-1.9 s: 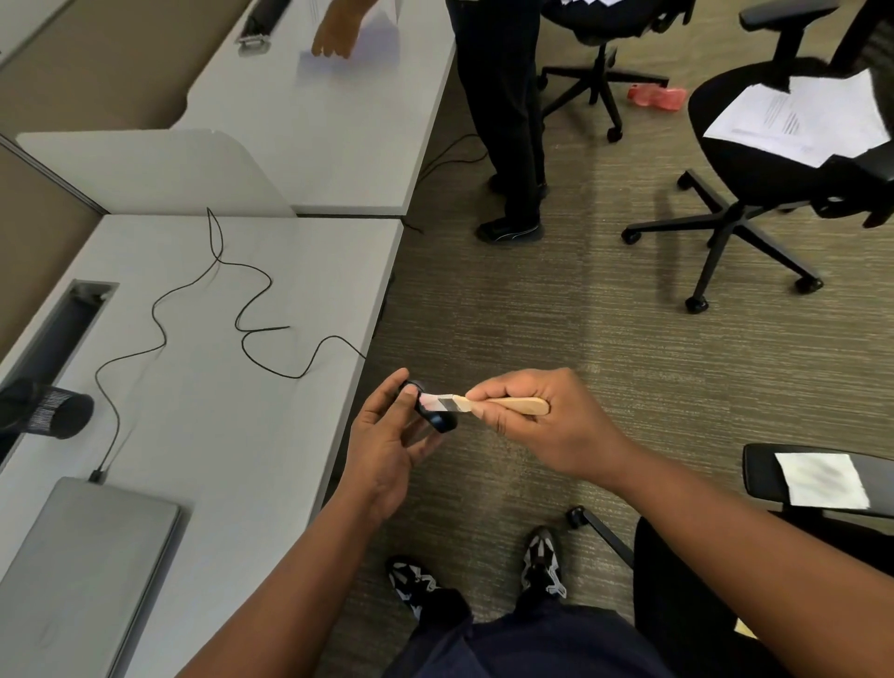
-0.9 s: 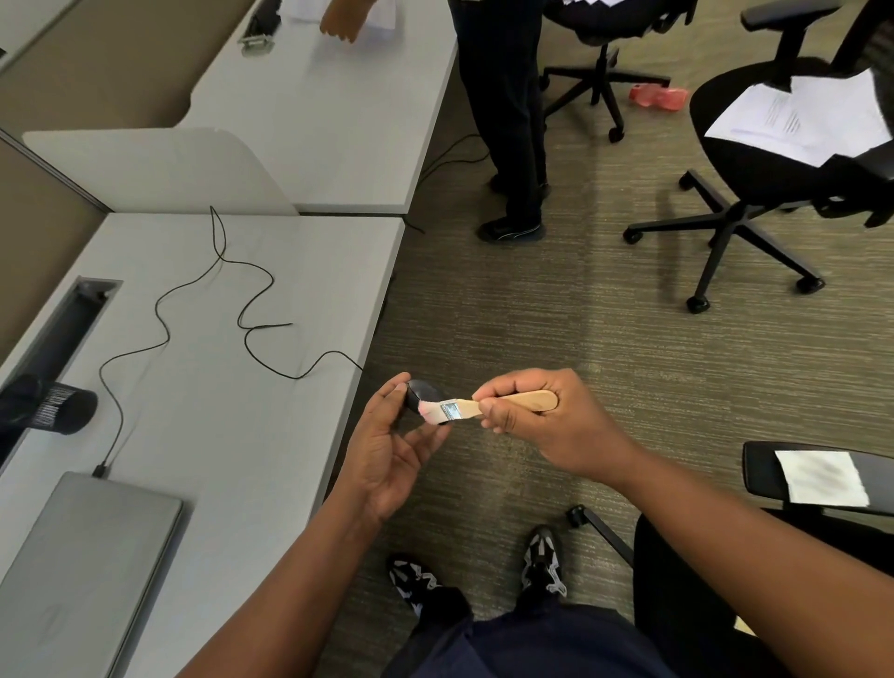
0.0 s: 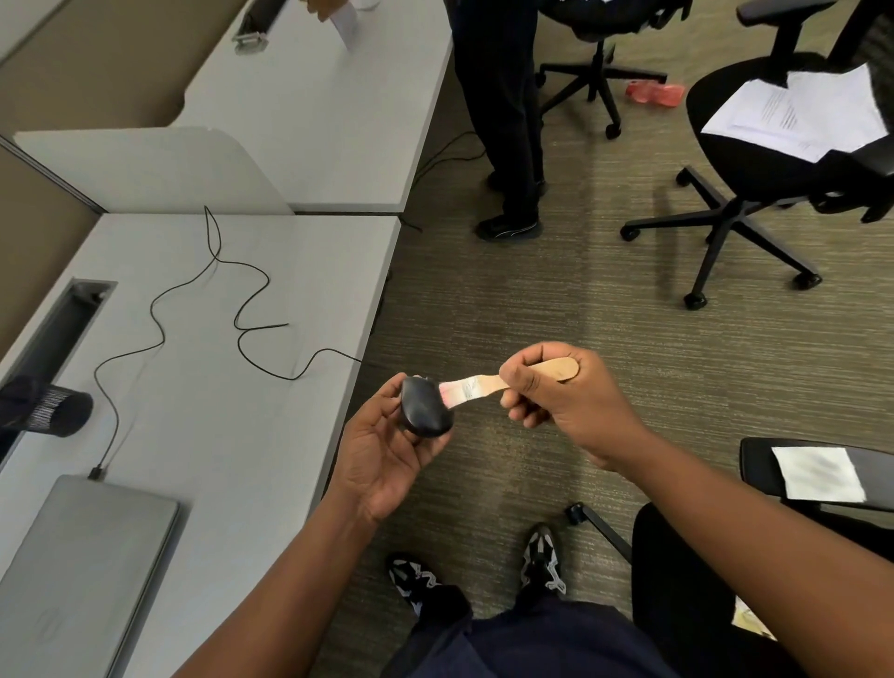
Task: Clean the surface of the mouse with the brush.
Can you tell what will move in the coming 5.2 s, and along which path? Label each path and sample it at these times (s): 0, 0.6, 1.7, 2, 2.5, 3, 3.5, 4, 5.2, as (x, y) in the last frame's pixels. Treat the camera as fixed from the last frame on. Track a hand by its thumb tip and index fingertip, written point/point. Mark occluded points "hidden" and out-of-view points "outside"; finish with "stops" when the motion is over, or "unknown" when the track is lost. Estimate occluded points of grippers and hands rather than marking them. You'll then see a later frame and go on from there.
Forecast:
black wired computer mouse: (426, 407) (419, 409) (425, 422) (423, 413) (431, 420) (426, 411) (430, 425) (430, 425) (431, 435)
small wooden-handled brush: (508, 380) (484, 408) (500, 395) (494, 415) (487, 396) (489, 437) (499, 392) (504, 396) (492, 404)
left hand: (412, 401)/(417, 380) (409, 384)/(422, 374) (416, 389)/(434, 377) (409, 385)/(423, 371) (411, 384)/(429, 372) (410, 377)/(423, 367) (414, 387)/(430, 376) (419, 392)/(435, 379) (416, 402)/(435, 390)
right hand: (503, 376)/(502, 380) (475, 407)/(476, 410) (486, 403)/(489, 408) (486, 418)/(485, 422) (475, 399)/(469, 400) (486, 437)/(473, 436) (494, 400)/(487, 398) (491, 388)/(496, 399) (488, 407)/(481, 404)

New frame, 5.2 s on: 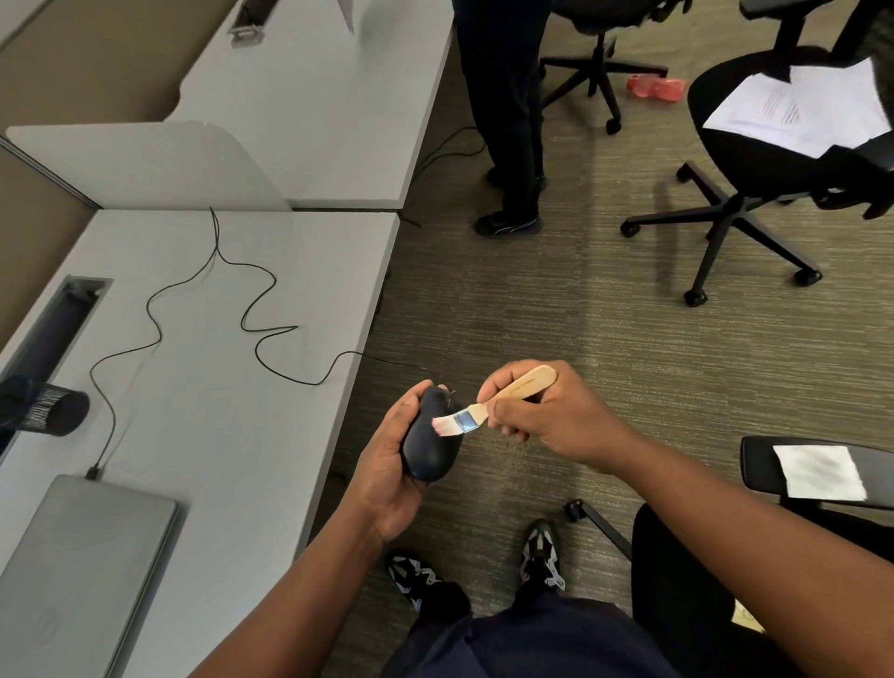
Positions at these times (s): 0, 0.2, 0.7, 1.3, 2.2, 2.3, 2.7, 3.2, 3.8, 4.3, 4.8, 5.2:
black wired computer mouse: (432, 435) (434, 436) (438, 442) (441, 443) (442, 445) (446, 447) (449, 451) stops
small wooden-handled brush: (493, 404) (505, 373) (496, 399) (510, 366) (510, 377) (505, 386) (508, 383) (513, 376) (501, 391) (498, 398) (518, 376) (513, 376)
left hand: (416, 401)/(435, 389) (419, 405)/(436, 393) (428, 411)/(449, 396) (432, 412)/(449, 395) (436, 416)/(449, 396) (438, 418)/(453, 397) (441, 423)/(455, 400) (445, 421)/(457, 398) (448, 424)/(459, 401) (448, 425)/(460, 401) (443, 417)/(456, 397) (441, 423)/(459, 405)
right hand: (489, 407)/(482, 404) (494, 383)/(488, 380) (481, 393)/(483, 404) (501, 371)/(499, 363) (495, 363)/(500, 373) (487, 370)/(496, 380) (488, 375)/(498, 383) (496, 363)/(506, 375) (480, 387)/(494, 394) (480, 395)/(494, 398) (501, 358)/(509, 369) (499, 361)/(506, 369)

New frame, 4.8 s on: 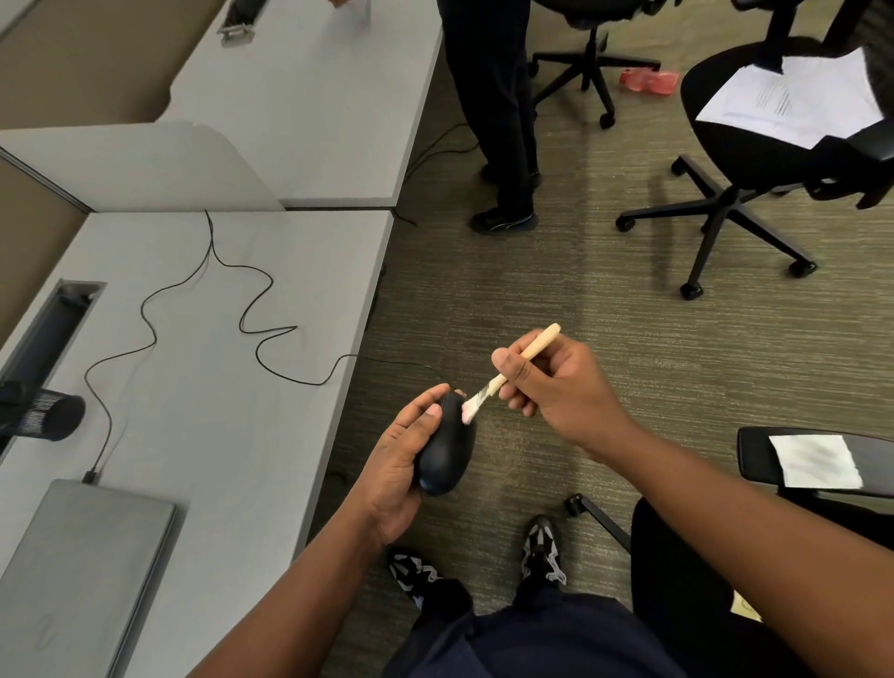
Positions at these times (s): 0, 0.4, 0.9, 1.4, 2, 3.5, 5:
small wooden-handled brush: (511, 370) (506, 371) (493, 379) (505, 368) (503, 372) (512, 374) (504, 366)
left hand: (438, 413)/(451, 393) (436, 420)/(454, 402) (438, 417)/(455, 399) (448, 436)/(458, 398) (447, 429)/(457, 402) (425, 411)/(444, 395) (458, 441)/(447, 399)
right hand: (494, 353)/(502, 364) (492, 356)/(500, 364) (484, 363)/(487, 373) (496, 359)/(499, 369) (499, 362)/(496, 368) (507, 373)/(501, 379) (497, 367)/(490, 365)

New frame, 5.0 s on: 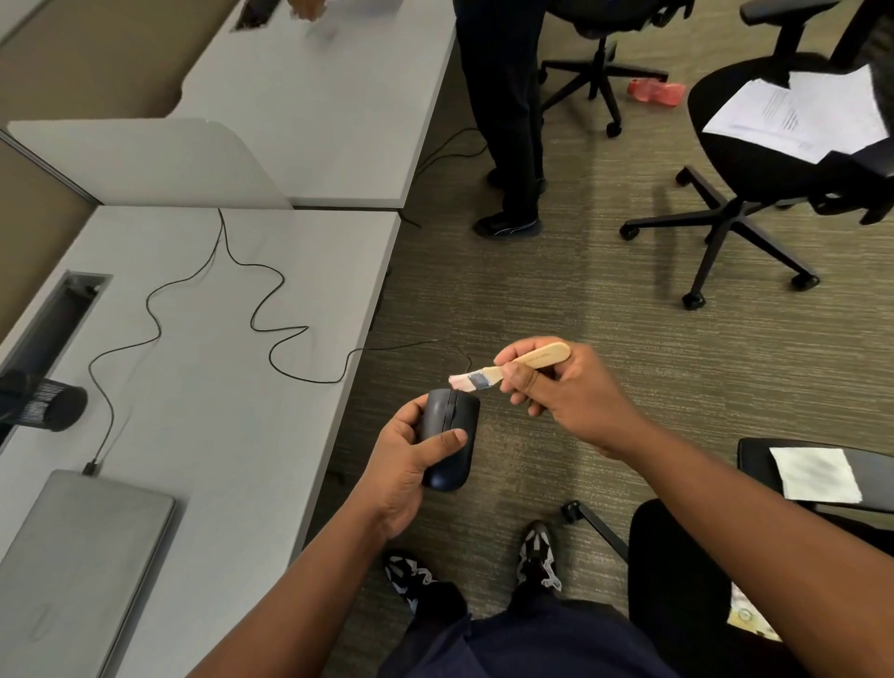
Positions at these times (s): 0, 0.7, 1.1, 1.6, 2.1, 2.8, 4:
black wired computer mouse: (448, 439) (453, 448) (452, 451) (449, 439) (446, 433) (439, 421) (453, 420)
small wooden-handled brush: (510, 369) (520, 360) (528, 360) (509, 363) (505, 377) (500, 373) (505, 353)
left hand: (462, 443)/(451, 401) (468, 459)/(456, 409) (465, 463)/(453, 413) (460, 447)/(448, 400) (455, 442)/(444, 393) (439, 415)/(443, 383) (477, 482)/(444, 368)
right hand: (503, 370)/(496, 368) (517, 351)/(510, 355) (525, 351)/(517, 356) (512, 354)/(498, 362) (504, 363)/(496, 371) (503, 362)/(492, 363) (503, 347)/(488, 358)

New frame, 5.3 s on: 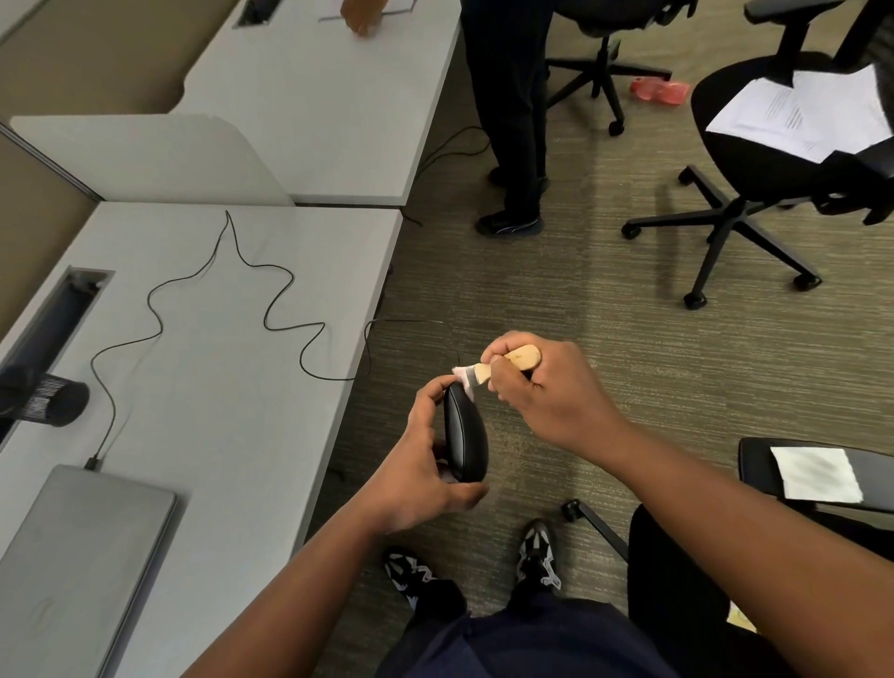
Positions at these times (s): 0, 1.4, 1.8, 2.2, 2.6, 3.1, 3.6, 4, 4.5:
black wired computer mouse: (465, 433) (459, 429) (457, 427) (453, 425) (452, 427) (450, 420) (454, 418) stops
small wooden-handled brush: (497, 369) (520, 368) (519, 367) (520, 377) (520, 370) (523, 372) (510, 376) (507, 388) (510, 393)
left hand: (484, 496)/(456, 379) (466, 495)/(454, 378) (465, 492)/(451, 375) (461, 486)/(448, 378) (457, 485)/(456, 379) (460, 479)/(454, 373) (476, 479)/(453, 371) (486, 485)/(458, 377) (492, 487)/(454, 377)
right hand: (495, 360)/(485, 373) (512, 368)/(506, 373) (513, 366)/(505, 370) (519, 392)/(503, 389) (516, 383)/(503, 378) (517, 382)/(504, 380) (505, 386)/(493, 389) (500, 399)/(487, 400) (508, 404)/(491, 408)

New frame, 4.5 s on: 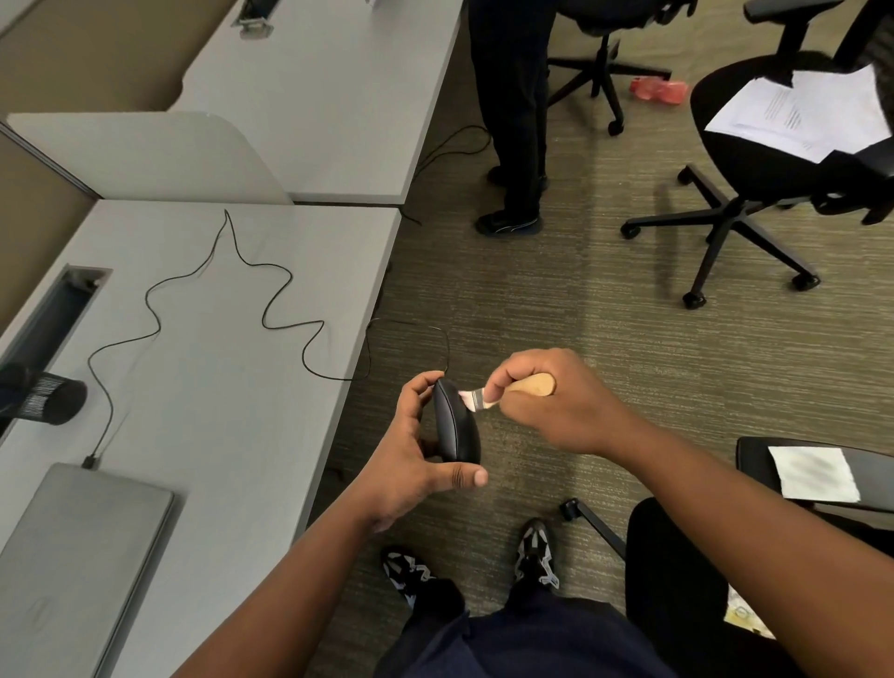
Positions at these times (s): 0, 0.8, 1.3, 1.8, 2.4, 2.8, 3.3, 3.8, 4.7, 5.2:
black wired computer mouse: (455, 422) (448, 411) (437, 408) (431, 405) (432, 410) (431, 403) (426, 394) (430, 416) (410, 407) (427, 411)
small wooden-handled brush: (507, 391) (498, 386) (500, 390) (500, 394) (508, 397) (496, 392) (502, 403) (512, 365) (488, 418) (493, 387)
left hand: (489, 486)/(451, 376) (479, 466)/(436, 370) (472, 461)/(423, 361) (464, 446)/(418, 358) (428, 397)/(422, 365) (421, 384)/(416, 364) (406, 370)/(429, 375) (424, 395)/(447, 379) (397, 383)/(411, 385) (417, 383)/(430, 377)
right hand: (505, 402)/(488, 407) (501, 399)/(485, 392) (497, 399)/(480, 392) (494, 400)/(485, 401) (510, 412)/(497, 402) (494, 411)/(481, 396) (505, 414)/(484, 408) (511, 376)/(498, 361) (484, 421)/(474, 418) (492, 388)/(485, 388)

